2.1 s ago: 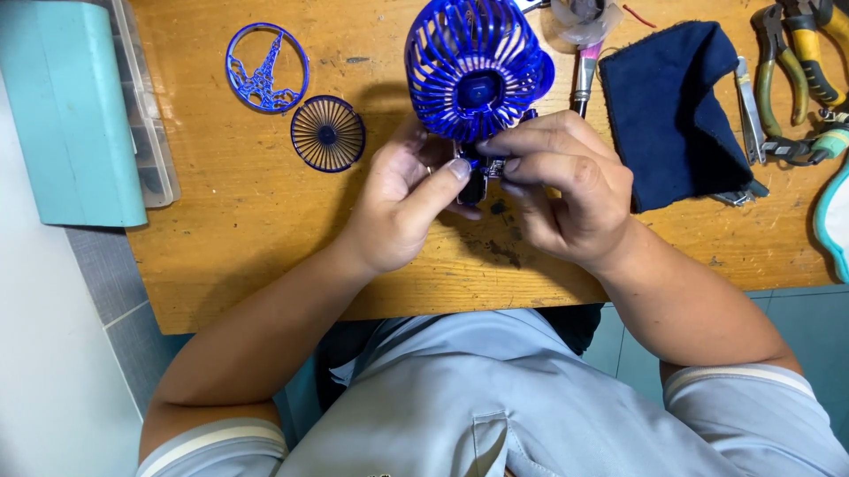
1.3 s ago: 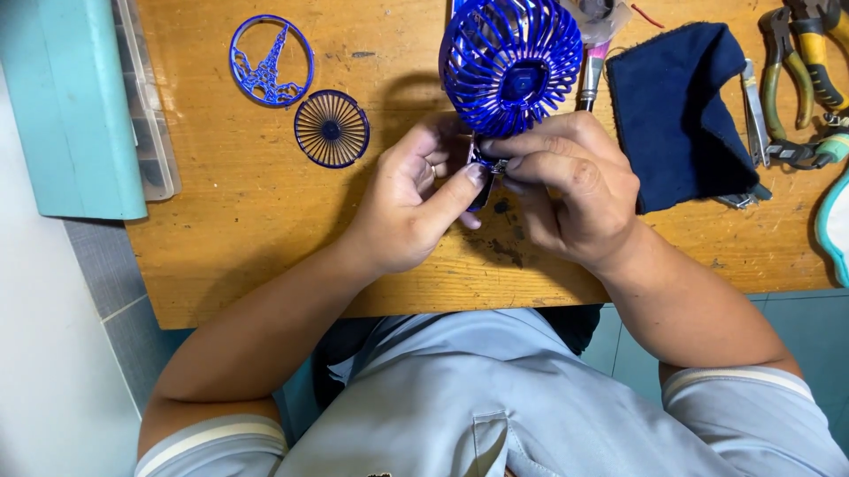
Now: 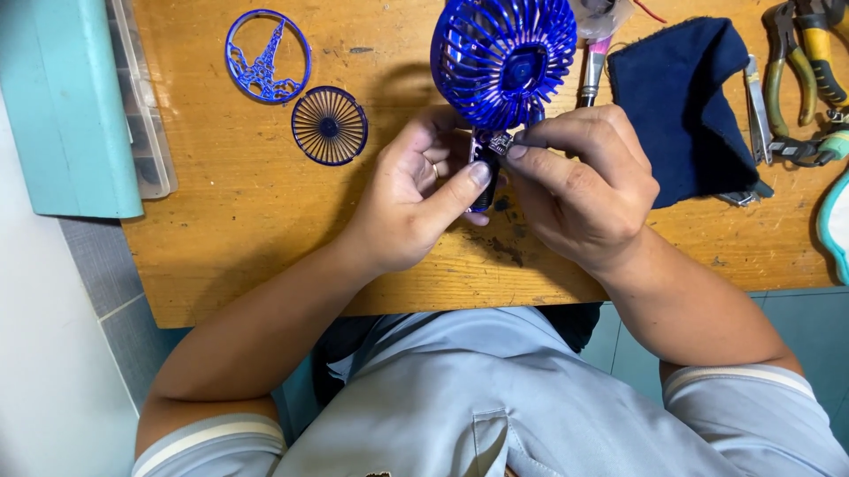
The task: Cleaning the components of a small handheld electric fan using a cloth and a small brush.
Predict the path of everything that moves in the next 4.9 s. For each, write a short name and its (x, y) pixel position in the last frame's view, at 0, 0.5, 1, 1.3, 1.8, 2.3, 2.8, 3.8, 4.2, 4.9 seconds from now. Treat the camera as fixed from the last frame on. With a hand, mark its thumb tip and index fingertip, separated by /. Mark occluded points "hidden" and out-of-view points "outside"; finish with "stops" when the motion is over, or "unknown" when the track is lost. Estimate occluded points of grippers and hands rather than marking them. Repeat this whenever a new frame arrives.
blue handheld fan body with open handle: (501, 82) (505, 84) (496, 78) (510, 72) (487, 72) (474, 68) (477, 64) (486, 67) (430, 40) (451, 57)
black ribbed cylindrical battery with blue ends: (487, 187) (490, 186) (490, 184) (505, 185) (499, 179) (492, 173) (484, 174) (512, 168) (494, 169) (508, 166)
small circuit board: (500, 142) (502, 141) (498, 139) (511, 133) hidden hidden hidden (533, 115) (536, 119) (541, 126)
left hand: (482, 174)/(477, 128) (486, 178)/(479, 132) (481, 170)/(475, 127) (481, 165)/(480, 126) (484, 178)/(490, 126) (477, 172)/(482, 120) (470, 168)/(481, 109) (470, 177)/(493, 119) (435, 147)/(450, 87) (451, 171)/(469, 112)
right hand: (511, 143)/(514, 155) (519, 142)/(503, 147) (518, 139)/(518, 147) (537, 143)/(510, 148) (529, 146)/(521, 143) (515, 163)/(507, 126) (483, 206)/(496, 126) (504, 204)/(542, 122) (490, 206)/(515, 119) (543, 135)/(574, 108)

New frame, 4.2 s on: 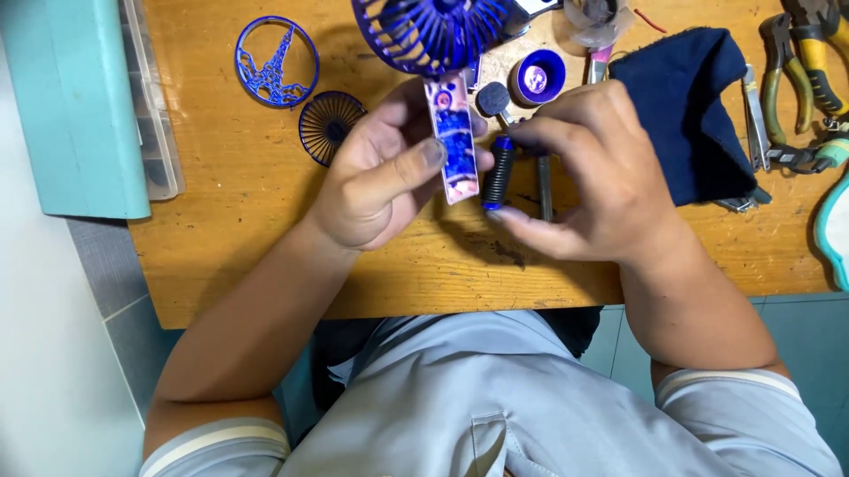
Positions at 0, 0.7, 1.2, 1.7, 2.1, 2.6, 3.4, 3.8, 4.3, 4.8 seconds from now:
blue handheld fan body with open handle: (438, 48) (458, 64) (494, 75) (505, 91) (503, 95) (502, 95) (495, 97) (493, 91) (494, 96) (490, 101)
black ribbed cylindrical battery with blue ends: (499, 174) (513, 170) (524, 168) hidden hidden hidden hidden hidden hidden hidden
small circuit board: (540, 125) (545, 132) (540, 140) (525, 148) (523, 152) (523, 153) (518, 151) (512, 143) (513, 153) (513, 163)
left hand: (442, 151)/(457, 93) (457, 175)/(474, 118) (484, 185)/(500, 129) (499, 204)/(502, 145) (506, 208)/(507, 147) (499, 210)/(503, 148) (500, 211)/(490, 134) (494, 204)/(488, 123) (498, 212)/(491, 131) (501, 207)/(495, 143)
right hand: (494, 209)/(520, 125) (547, 140)/(577, 115) (543, 144)/(564, 140) (526, 155)/(538, 161) (523, 165)/(533, 168) (523, 181)/(527, 174) (521, 176)/(522, 170) (529, 169)/(516, 159) (524, 163)/(559, 155) (521, 173)/(574, 140)

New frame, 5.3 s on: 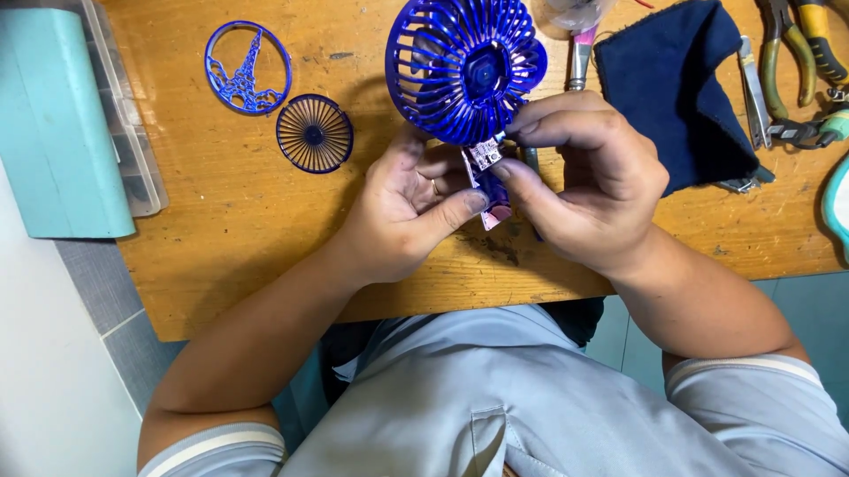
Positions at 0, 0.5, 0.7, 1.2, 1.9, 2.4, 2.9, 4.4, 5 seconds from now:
blue handheld fan body with open handle: (462, 93) (468, 94) (462, 96) (439, 92) (418, 81) (399, 71) (397, 70) (444, 95) (437, 97)
black ribbed cylindrical battery with blue ends: hidden hidden hidden hidden (533, 153) (538, 190) hidden hidden hidden
small circuit board: (486, 154) (494, 157) (495, 156) (507, 132) (579, 87) (533, 103) (526, 129) (486, 146) (476, 146)
left hand: (481, 200)/(474, 140) (486, 202)/(470, 144) (486, 203)/(463, 148) (485, 197)/(457, 132) (471, 198)/(454, 133) (465, 171)/(431, 98) (466, 167)/(429, 94) (486, 198)/(463, 137) (482, 191)/(451, 137)
right hand: (499, 161)/(532, 136) (489, 167)/(528, 138) (494, 163)/(521, 155) (528, 141)/(531, 129) (604, 79)/(595, 74) (520, 135)/(533, 80) (514, 140)/(534, 103) (484, 163)/(495, 150) (485, 164)/(485, 152)

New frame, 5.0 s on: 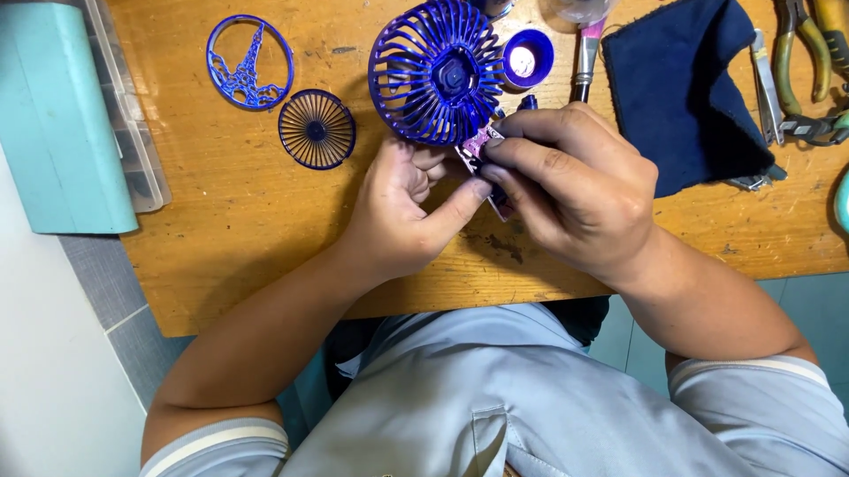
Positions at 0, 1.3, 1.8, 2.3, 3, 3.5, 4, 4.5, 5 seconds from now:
blue handheld fan body with open handle: (440, 93) (446, 99) (447, 98) (441, 99) (437, 90) (434, 85) (435, 87) (417, 69) (389, 50)
small circuit board: (479, 143) (479, 154) (476, 153) (474, 154) hidden hidden hidden (445, 133) (430, 105)
left hand: (486, 189)/(454, 134) (488, 202)/(461, 141) (486, 200)/(463, 138) (482, 196)/(459, 139) (471, 179)/(455, 123) (471, 172)/(472, 122) (471, 181)/(454, 141) (447, 171)/(489, 146) (441, 141)/(435, 103)
right hand: (489, 161)/(488, 149) (491, 173)/(492, 151) (495, 175)/(490, 157) (485, 173)/(482, 153) (493, 160)/(478, 136) (494, 156)/(474, 128) (485, 162)/(469, 131) (526, 152)/(493, 83) (516, 148)/(497, 81)

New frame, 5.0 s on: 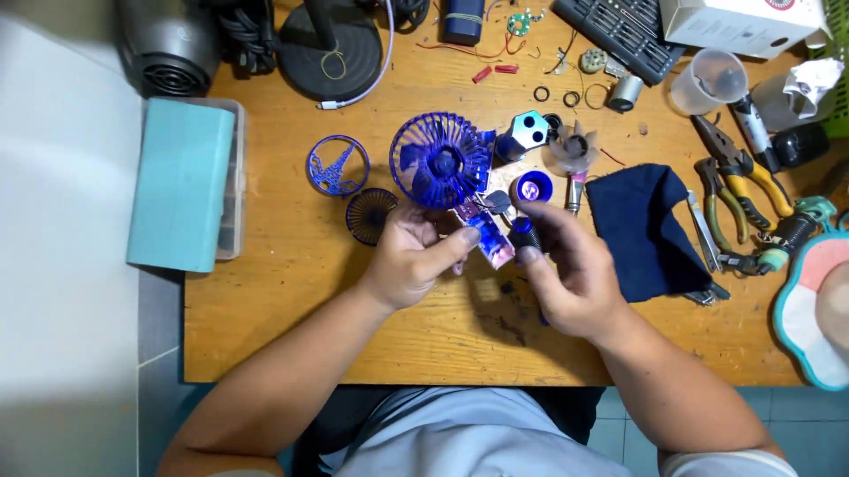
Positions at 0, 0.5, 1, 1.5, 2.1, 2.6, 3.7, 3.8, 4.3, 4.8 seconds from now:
blue handheld fan body with open handle: (446, 172) (443, 180) (435, 184) (441, 190) (434, 185) (437, 186) (448, 195) (447, 193) (447, 188) (466, 199)
black ribbed cylindrical battery with blue ends: (525, 238) (526, 243) (515, 242) (507, 240) (507, 251) (517, 242) (532, 230) (530, 230) (519, 233) (520, 247)
small circuit board: (468, 211) hidden hidden hidden hidden (478, 210) (485, 222) (484, 220) (484, 218) hidden
left hand: (474, 236)/(473, 210) (475, 222)/(476, 205) (470, 210)/(470, 202) (480, 218)/(480, 206) (477, 212)/(478, 223) (482, 210)/(486, 214) (480, 231)/(487, 212) (478, 231)/(488, 210) (481, 228)/(489, 217) (491, 238)/(496, 243)
right hand: (532, 246)/(521, 200) (509, 246)/(514, 212) (508, 246)/(513, 219) (499, 247)/(510, 230) (521, 245)/(498, 238) (519, 247)/(512, 222) (533, 242)/(550, 226) (531, 242)/(551, 228) (507, 246)/(544, 242) (502, 241)/(513, 228)

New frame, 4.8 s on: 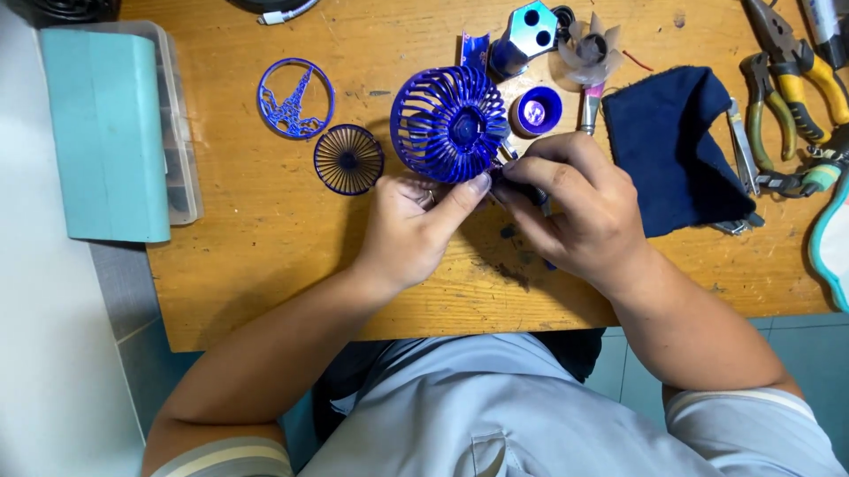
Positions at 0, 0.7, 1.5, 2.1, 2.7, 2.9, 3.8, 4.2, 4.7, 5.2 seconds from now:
blue handheld fan body with open handle: (452, 133) (456, 138) (460, 144) (460, 143) (454, 139) (448, 140) (458, 132) (448, 213) (458, 250) (468, 229)
black ribbed cylindrical battery with blue ends: (520, 188) (524, 178) (526, 175) (527, 181) (515, 179) (518, 174) (561, 173) (546, 207) (535, 201) (553, 159)
small circuit board: hidden hidden hidden hidden hidden hidden (507, 154) (496, 211) (492, 223) (488, 194)
left hand: (485, 180)/(491, 185) (487, 186)/(494, 183) (489, 193)/(490, 201) (488, 189)/(495, 194) (487, 188)/(492, 185) (484, 186)/(486, 181) (391, 135)/(451, 110) (422, 149)/(474, 140) (483, 250)/(499, 222) (487, 199)/(500, 204)
right hand: (499, 182)/(512, 166) (501, 185)/(520, 177) (506, 178)/(512, 182) (508, 179)/(511, 191) (499, 182)/(509, 180) (500, 187)/(508, 181) (523, 169)/(529, 160) (524, 216)/(527, 204) (512, 222)/(513, 187) (507, 199)/(513, 163)

